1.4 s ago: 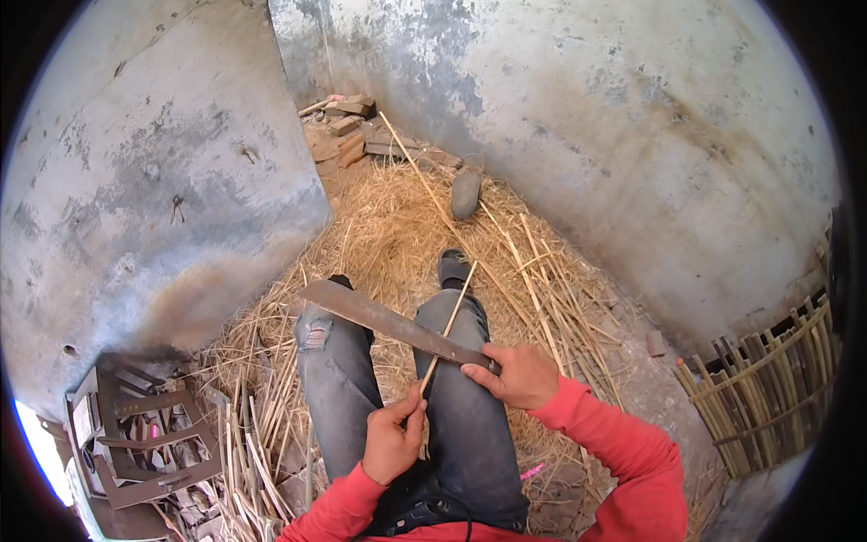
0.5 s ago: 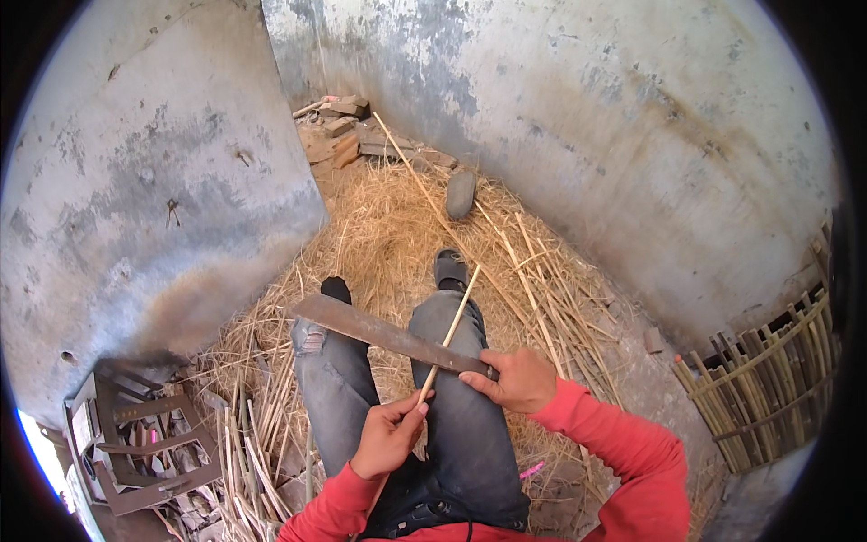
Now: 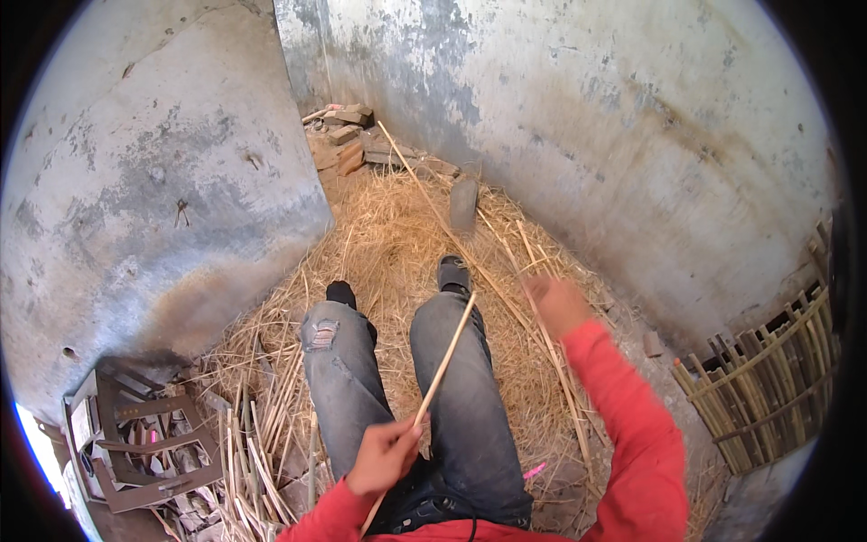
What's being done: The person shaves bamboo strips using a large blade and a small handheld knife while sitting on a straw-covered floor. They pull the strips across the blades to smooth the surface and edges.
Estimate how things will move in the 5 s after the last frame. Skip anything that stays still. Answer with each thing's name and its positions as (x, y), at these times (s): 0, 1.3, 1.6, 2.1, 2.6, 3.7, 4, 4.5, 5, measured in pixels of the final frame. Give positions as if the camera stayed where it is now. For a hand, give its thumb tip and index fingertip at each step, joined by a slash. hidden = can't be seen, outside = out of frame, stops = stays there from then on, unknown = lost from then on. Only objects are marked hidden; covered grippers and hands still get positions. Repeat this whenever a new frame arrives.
large machete blade: (515, 264) (480, 277) (473, 280) (472, 280) (472, 283) (433, 318) (462, 273) (488, 239) (458, 291)
thin bamboo strip: (429, 396) (406, 412) (415, 392) (413, 390) (420, 385) (427, 394) (419, 403) (422, 395) (428, 387)
left hand: (420, 431)/(431, 417) (362, 475)/(363, 453) (370, 458)/(370, 439) (369, 456)/(368, 442) (375, 450)/(381, 439) (401, 451)/(398, 433) (396, 468)/(392, 451) (391, 464)/(396, 450) (391, 455)/(400, 441)
right hand: (522, 283)/(535, 295) (519, 322)/(517, 333) (510, 329)/(513, 345) (505, 328)/(503, 346) (510, 324)/(505, 346) (483, 364)/(480, 332) (504, 300)/(512, 294) (530, 287)/(527, 309) (495, 325)/(496, 358)

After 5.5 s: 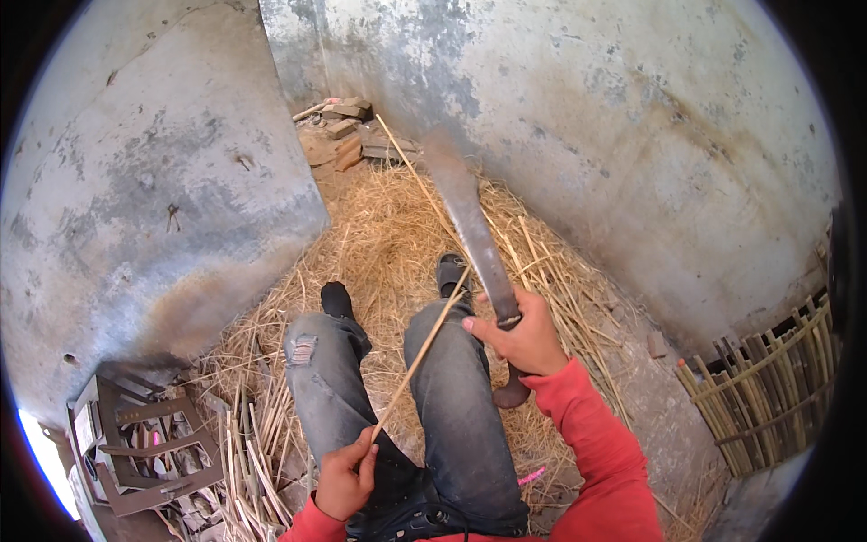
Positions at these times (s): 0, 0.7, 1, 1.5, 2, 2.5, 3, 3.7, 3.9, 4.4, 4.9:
large machete blade: (481, 251) (459, 251) (396, 298) (405, 358) (437, 302) (443, 305) (433, 330) (418, 342) (412, 340) (401, 330) (461, 252)
thin bamboo strip: (400, 390) (430, 396) (435, 380) (428, 393) (426, 394) (431, 394) (427, 388) (426, 379) (425, 385) (413, 383) (424, 386)
left hand: (374, 448)/(371, 427) (400, 452)/(399, 434) (411, 447)/(408, 430) (404, 458)/(410, 440) (403, 457)/(407, 435) (407, 460)/(414, 441) (403, 454)/(413, 434) (407, 438)/(418, 419) (411, 440)/(422, 418) (407, 416)/(420, 395) (411, 428)/(427, 408)
right hand: (469, 324)/(482, 305) (474, 328)/(483, 330) (457, 347)/(462, 341) (482, 393)/(478, 372) (507, 346)/(509, 338) (504, 337)/(501, 328) (504, 345)/(503, 335) (487, 358)/(488, 350) (490, 346)/(488, 338) (462, 354)/(463, 345) (511, 272)/(515, 268)

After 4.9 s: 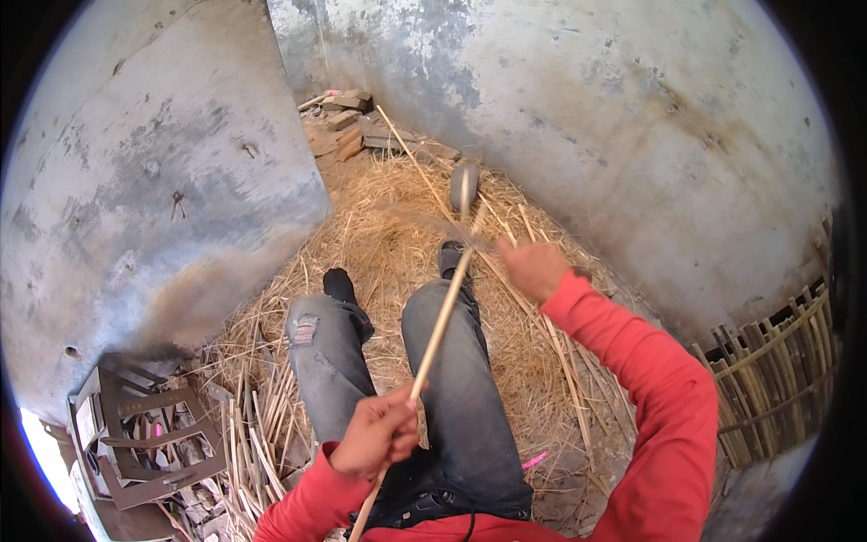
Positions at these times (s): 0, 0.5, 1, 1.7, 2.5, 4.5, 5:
large machete blade: (458, 234) (419, 289) (490, 269) (422, 284) (468, 295) (537, 304) (540, 296)
thin bamboo strip: (425, 363) (423, 357) (442, 377) (428, 378) (417, 373) hidden hidden
left hand: (413, 405)/(428, 385) (408, 416)/(421, 393) (403, 458)/(410, 436) (403, 455)/(401, 429) (386, 462)/(389, 437) unknown
right hand: (507, 253)/(510, 250) (482, 302)/(483, 298) (517, 288)/(521, 283) (488, 293)/(486, 289) (487, 305)/(502, 305) (536, 320)/(535, 348) (537, 315)/(530, 346)

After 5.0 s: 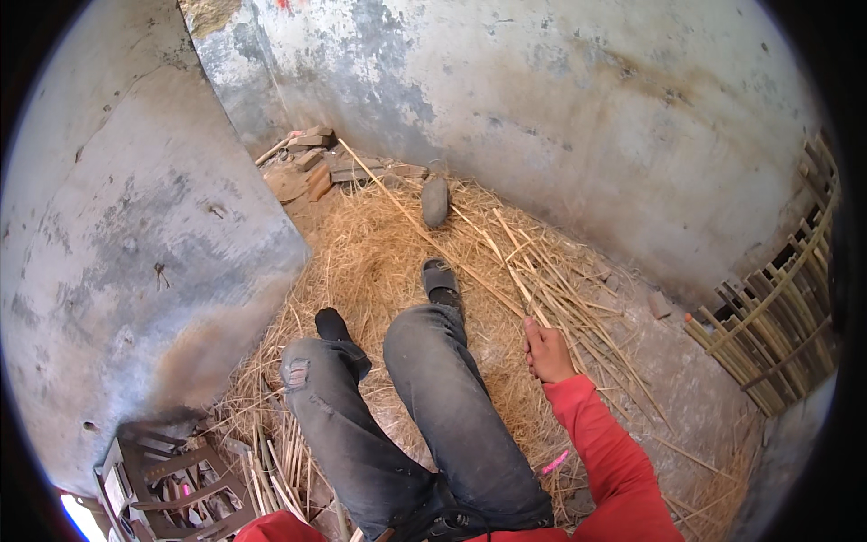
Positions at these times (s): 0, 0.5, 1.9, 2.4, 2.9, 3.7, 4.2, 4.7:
large machete blade: (526, 301) (522, 279) (388, 360) (509, 262) (398, 372) (394, 356) (390, 370) (389, 376)
thin bamboo strip: hidden (179, 508) (421, 410) (416, 404) (421, 410) (422, 427) (411, 436) (423, 504)
right hand: (526, 321)/(526, 352) (532, 313)/(526, 346) (443, 377)/(473, 362) (514, 290)/(521, 310) (452, 368)/(483, 353) (450, 388)/(478, 381) (448, 380)/(481, 361) (578, 202)/(583, 230)

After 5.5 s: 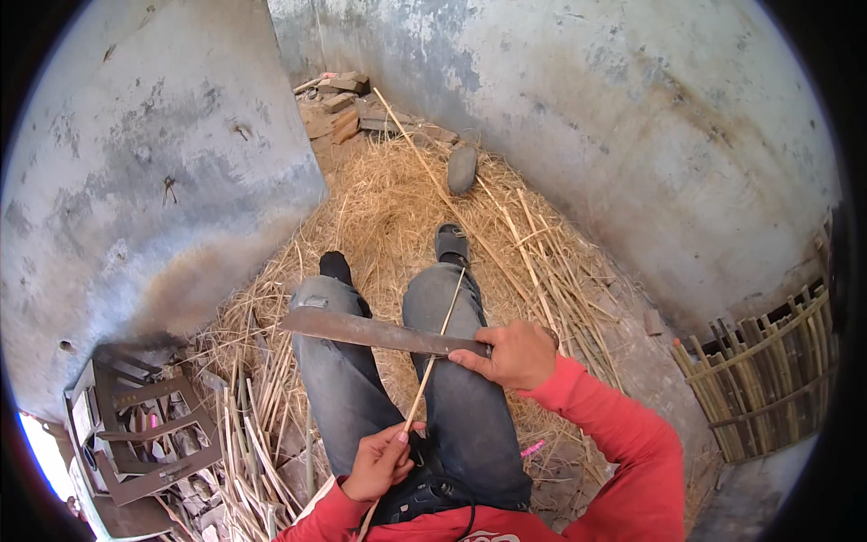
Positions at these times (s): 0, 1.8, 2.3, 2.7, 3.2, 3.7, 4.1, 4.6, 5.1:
large machete blade: (400, 337) (541, 230) (407, 317) (410, 316) (441, 267) (410, 320) (429, 293) (423, 331) (412, 338)
thin bamboo strip: (419, 394) (425, 408) (426, 409) (424, 419) (395, 455) (428, 414) (416, 458) (424, 413) (430, 422)
left hand: (405, 435)/(423, 427) (403, 438)/(420, 450) (409, 438)/(432, 447) (404, 450)/(413, 470) (370, 492)/(392, 510) (418, 429)/(439, 442) (398, 484)/(416, 499) (414, 432)/(429, 444) (418, 440)/(404, 457)
right hand: (455, 359)/(488, 352) (548, 255)/(554, 268) (463, 354)/(488, 352) (460, 354)/(492, 350) (487, 332)/(503, 334) (462, 356)/(483, 354) (481, 341)/(500, 346) (475, 370)/(501, 370) (463, 373)/(493, 368)

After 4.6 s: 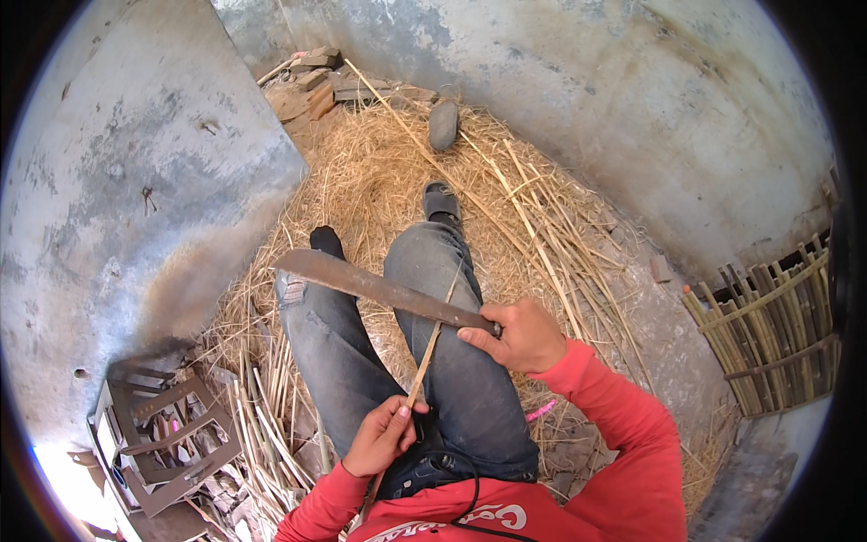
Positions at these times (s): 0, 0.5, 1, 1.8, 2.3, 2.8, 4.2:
large machete blade: (404, 298) (392, 307) (405, 272) (384, 314) (420, 273) (407, 294) (564, 241)
thin bamboo strip: (416, 385) (424, 394) (384, 427) (419, 383) (401, 432) (437, 373) (430, 388)
left hand: (406, 406)/(425, 417) (412, 414)/(400, 433) (371, 470)/(366, 492) (408, 401)/(419, 419) (387, 470)/(396, 485) (427, 387)/(436, 404) (409, 425)/(414, 441)
right hand: (462, 336)/(493, 332) (450, 340)/(484, 331) (472, 325)/(499, 320) (446, 347)/(482, 336) (488, 323)/(513, 321) (466, 338)/(493, 336) (571, 280)/(589, 263)

